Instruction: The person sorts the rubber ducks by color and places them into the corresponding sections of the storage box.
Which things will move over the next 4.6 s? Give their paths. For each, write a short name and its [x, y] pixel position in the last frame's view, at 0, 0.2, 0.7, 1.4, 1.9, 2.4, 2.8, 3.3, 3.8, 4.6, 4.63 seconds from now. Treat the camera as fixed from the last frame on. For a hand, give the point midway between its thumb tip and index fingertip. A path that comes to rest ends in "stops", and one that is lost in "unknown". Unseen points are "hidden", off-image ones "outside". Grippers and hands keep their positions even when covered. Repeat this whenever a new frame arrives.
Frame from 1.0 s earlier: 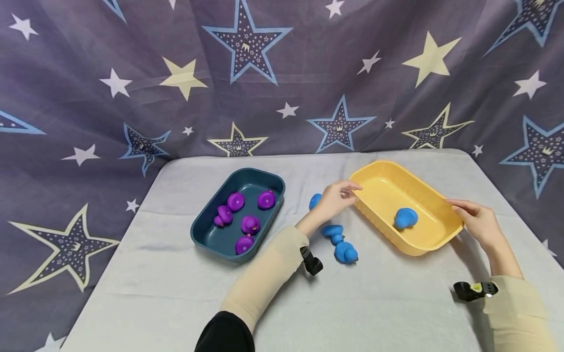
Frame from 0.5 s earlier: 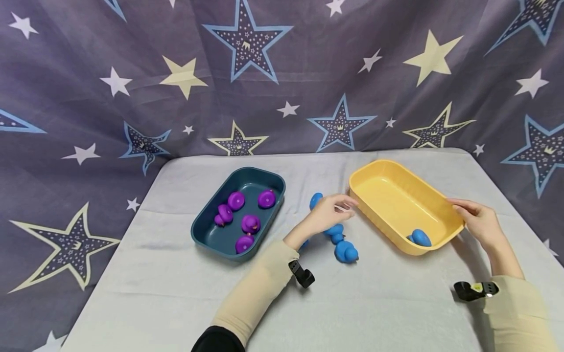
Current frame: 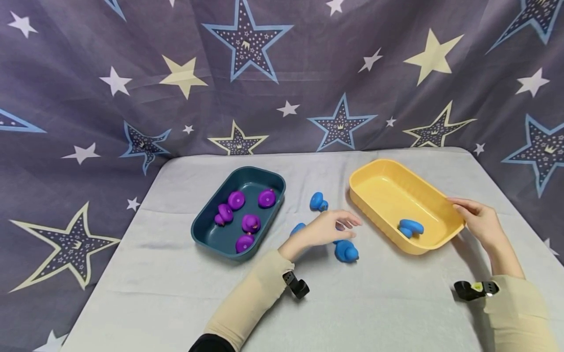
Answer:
blue rubber duck: [346, 252] [346, 252] [346, 252] [347, 252] [347, 253] [348, 252] [348, 250] [355, 247] [361, 238] [369, 226] [370, 225]
left hand: [352, 228] [351, 236] [350, 248] [348, 252] [347, 252] [348, 252] [349, 249] [356, 244] [360, 234] [368, 222] [368, 221]

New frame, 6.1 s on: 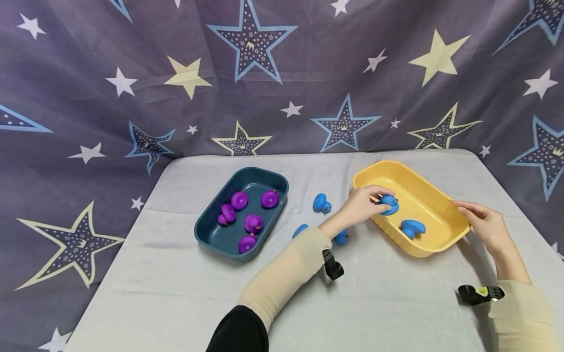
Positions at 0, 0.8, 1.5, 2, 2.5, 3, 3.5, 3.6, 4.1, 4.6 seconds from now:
left hand: [386, 200] [388, 197] [379, 201] [371, 208] [358, 214] [346, 219] [338, 225] [337, 226] [334, 229] [333, 229]

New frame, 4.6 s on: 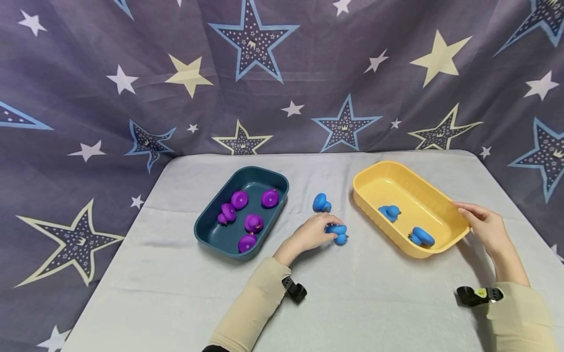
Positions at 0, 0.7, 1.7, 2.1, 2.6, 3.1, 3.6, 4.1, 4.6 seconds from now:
blue rubber duck: [337, 234] [338, 234] [342, 226] [346, 222] [352, 217] [360, 210] [366, 204] [371, 199] [375, 193]
left hand: [333, 229] [333, 228] [337, 220] [339, 216] [344, 210] [352, 204] [357, 197] [361, 191] [364, 186]

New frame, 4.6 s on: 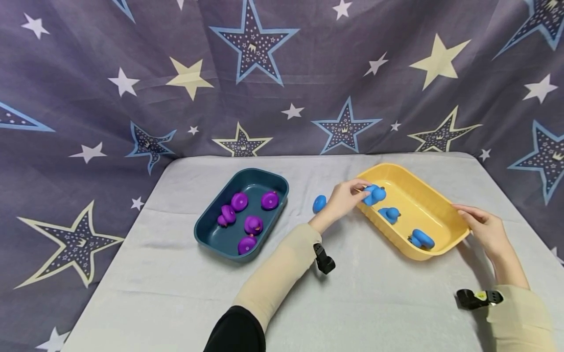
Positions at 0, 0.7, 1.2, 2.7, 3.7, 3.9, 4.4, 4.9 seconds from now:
blue rubber duck: [375, 195] [378, 190] [379, 188] [403, 202] stops
left hand: [364, 188] [368, 183] [369, 181] [362, 203] [335, 211] [328, 212] [317, 218] [308, 223]

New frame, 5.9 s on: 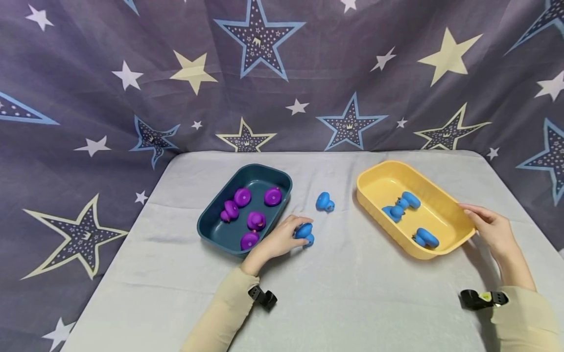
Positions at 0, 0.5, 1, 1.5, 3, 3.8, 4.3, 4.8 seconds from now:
blue rubber duck: [304, 234] [304, 233] [305, 233] [306, 233] [326, 220] [339, 208] [349, 203] [360, 197]
left hand: [305, 230] [305, 233] [305, 234] [306, 234] [326, 219] [338, 207] [349, 201] [360, 197]

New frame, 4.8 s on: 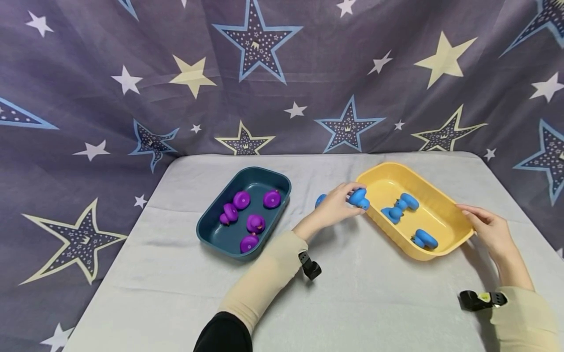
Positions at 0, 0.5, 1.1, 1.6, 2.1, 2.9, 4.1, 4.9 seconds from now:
blue rubber duck: [359, 198] [367, 195] [373, 191] [374, 190] stops
left hand: [359, 198] [367, 195] [373, 192] [374, 189] [371, 189] [360, 194] [334, 195] [324, 198]

